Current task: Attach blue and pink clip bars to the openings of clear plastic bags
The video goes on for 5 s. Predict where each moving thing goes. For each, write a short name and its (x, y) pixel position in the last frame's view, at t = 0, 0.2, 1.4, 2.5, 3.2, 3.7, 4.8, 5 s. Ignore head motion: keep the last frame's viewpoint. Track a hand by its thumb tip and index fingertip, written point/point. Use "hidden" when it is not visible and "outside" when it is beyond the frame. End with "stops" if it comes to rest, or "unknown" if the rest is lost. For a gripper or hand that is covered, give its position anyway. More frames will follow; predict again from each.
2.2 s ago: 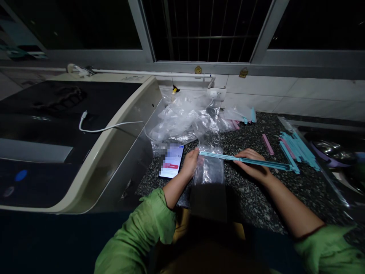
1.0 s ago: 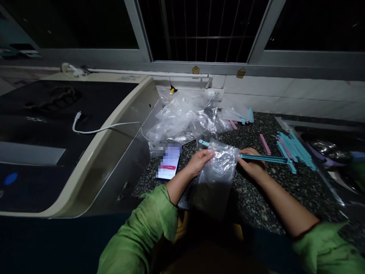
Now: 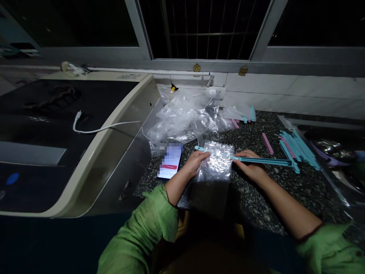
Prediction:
blue clip bar: (236, 158) (236, 158) (233, 155) (215, 151) (216, 150) (209, 152) stops
small clear plastic bag: (213, 177) (213, 177) (211, 175) (198, 173) (205, 177) (206, 179) stops
left hand: (212, 152)/(207, 159) (213, 152)/(207, 160) (208, 148)/(204, 156) (193, 147)/(187, 156) (202, 151)/(195, 160) (204, 152)/(201, 158) (208, 155)/(206, 156) (208, 155)/(206, 157)
right hand: (233, 158)/(234, 158) (233, 158)/(234, 157) (243, 156)/(244, 154) (221, 152)/(221, 151) (224, 155)/(222, 153) (222, 159)/(220, 156) (219, 160)/(216, 156) (219, 160)/(216, 156)

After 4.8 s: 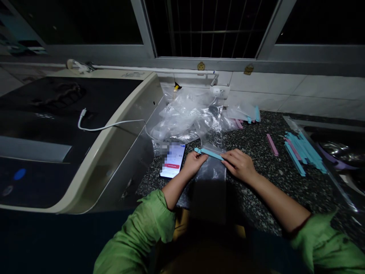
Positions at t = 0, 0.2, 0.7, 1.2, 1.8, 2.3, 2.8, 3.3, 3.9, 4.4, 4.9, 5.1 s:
blue clip bar: (210, 153) (210, 153) (211, 153) (215, 158) (216, 161) (216, 160) (215, 158) (220, 152) (224, 148) (228, 144) (240, 136) (242, 135)
small clear plastic bag: (209, 180) (210, 180) (210, 181) (208, 185) (207, 188) (209, 187) (210, 185) (213, 176) (218, 172) (220, 167) (230, 158) (231, 157)
left hand: (211, 155)/(209, 156) (212, 156)/(209, 157) (211, 153)/(206, 157) (211, 154)/(207, 157) (215, 157)/(211, 160) (212, 156)/(209, 160) (211, 154)/(209, 158) (217, 162)/(209, 167) (218, 161)/(209, 169) (218, 162)/(206, 169) stops
right hand: (223, 160)/(219, 156) (222, 160)/(219, 156) (222, 161)/(219, 157) (224, 158)/(225, 149) (221, 167)/(220, 163) (222, 165)/(222, 166) (222, 164)/(224, 165) (226, 159)/(229, 158) (231, 154)/(233, 153) (235, 150)/(237, 150) (245, 143)/(248, 142) (247, 142)/(250, 141)

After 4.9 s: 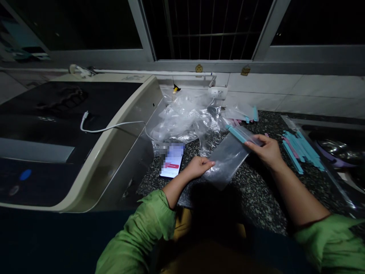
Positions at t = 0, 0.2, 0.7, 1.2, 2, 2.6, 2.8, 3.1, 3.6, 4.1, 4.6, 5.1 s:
blue clip bar: (238, 135) (239, 135) (225, 149) (215, 159) (209, 148) (207, 146) (207, 145) (207, 145) (213, 152) (215, 157) (219, 152) (239, 133)
small clear plastic bag: (228, 157) (229, 156) (220, 172) (213, 184) (214, 170) (217, 168) (217, 168) (217, 169) (217, 175) (216, 181) (217, 175) (232, 151)
left hand: (217, 162)/(204, 169) (218, 163)/(203, 169) (219, 164)/(213, 169) (217, 159)/(215, 161) (206, 149)/(206, 148) (204, 148)/(204, 146) (204, 148)/(204, 146) (204, 148)/(204, 146) (211, 153)/(210, 152) (216, 159)/(215, 157) (218, 163)/(218, 162) (226, 150)/(229, 146)
right hand: (242, 142)/(246, 141) (244, 141)/(248, 140) (234, 155)/(235, 153) (223, 163)/(224, 160) (222, 161)/(226, 164) (226, 168)/(232, 173) (230, 174)/(235, 178) (234, 183)/(238, 186) (235, 161)/(237, 152) (231, 163)/(229, 159) (233, 158)/(232, 156) (247, 143)/(247, 141)

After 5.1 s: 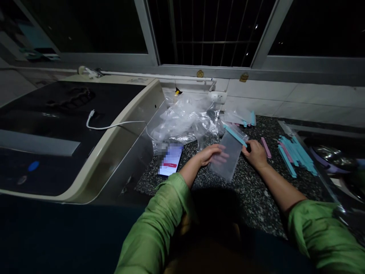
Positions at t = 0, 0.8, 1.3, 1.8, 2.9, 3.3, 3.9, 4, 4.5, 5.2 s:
blue clip bar: (236, 136) (255, 121) (259, 113) (255, 117) (257, 119) (257, 119) (257, 119) (257, 119) (257, 119) hidden
small clear plastic bag: (228, 153) (237, 123) (242, 111) (239, 111) (242, 113) (242, 113) (242, 113) (242, 113) (242, 113) hidden
large clear plastic bag: hidden hidden hidden hidden (209, 134) (210, 136) (215, 148) (218, 150) (232, 181) (229, 158)
left hand: (222, 152)/(226, 149) (231, 138)/(223, 131) (234, 121)/(220, 113) (233, 123)/(224, 112) (206, 156)/(204, 143) (204, 148)/(203, 140) (211, 154)/(214, 154) (214, 158)/(217, 157) (223, 195)/(225, 195) (204, 161)/(204, 153)
right hand: (243, 146)/(243, 144) (254, 133)/(256, 132) (255, 125)/(257, 125) (257, 125)/(257, 125) (234, 134)/(233, 132) (220, 141)/(222, 144) (229, 144)/(228, 147) (231, 143)/(231, 146) (231, 146)/(230, 146) (232, 134)/(233, 135)

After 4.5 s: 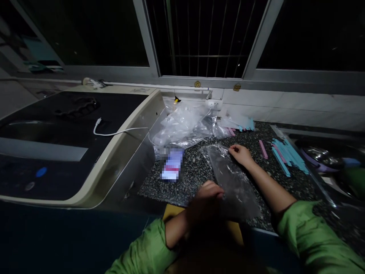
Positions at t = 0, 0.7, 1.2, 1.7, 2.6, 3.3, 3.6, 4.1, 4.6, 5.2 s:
large clear plastic bag: (231, 181) (227, 160) (239, 141) (250, 169) (231, 186) (228, 172) (228, 164) (226, 162) (224, 162) (228, 163)
left hand: (223, 195)/(226, 195) (204, 163)/(203, 156) (219, 120)/(219, 121) (215, 181)/(218, 180) (212, 208)/(220, 202) (213, 158)/(212, 163) (211, 171)/(209, 164) (205, 165)/(204, 171) (207, 167)/(206, 166) (208, 170)/(205, 156)
right hand: (229, 149)/(228, 150) (229, 138)/(230, 138) (257, 117)/(256, 118) (287, 178)/(284, 180) (254, 187)/(240, 183) (242, 176)/(242, 179) (240, 167)/(243, 172) (237, 162)/(242, 169) (235, 154)/(235, 154) (252, 176)/(253, 165)

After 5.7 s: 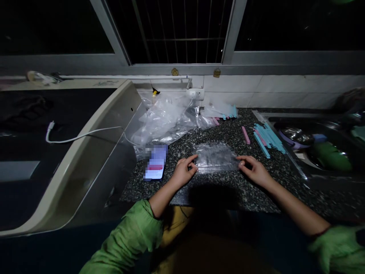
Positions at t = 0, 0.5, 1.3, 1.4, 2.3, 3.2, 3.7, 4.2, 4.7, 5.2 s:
large clear plastic bag: (216, 158) (219, 163) (220, 162) (222, 164) (209, 169) (203, 161) (203, 160) (201, 157) (200, 155) (198, 157)
left hand: (196, 168)/(198, 155) (207, 181)/(210, 170) (208, 177)/(210, 176) (207, 178)/(209, 177) (197, 186)/(198, 179) (189, 167)/(185, 171) (197, 173)/(194, 163) (196, 172)/(194, 163) (198, 176)/(197, 164) (188, 164)/(179, 153)
right hand: (239, 164)/(235, 159) (240, 175)/(237, 169) (227, 182)/(223, 174) (227, 179)/(225, 178) (233, 176)/(227, 178) (218, 154)/(223, 157) (211, 151)/(217, 151) (213, 146)/(214, 142) (211, 150)/(215, 149) (203, 161)/(204, 163)

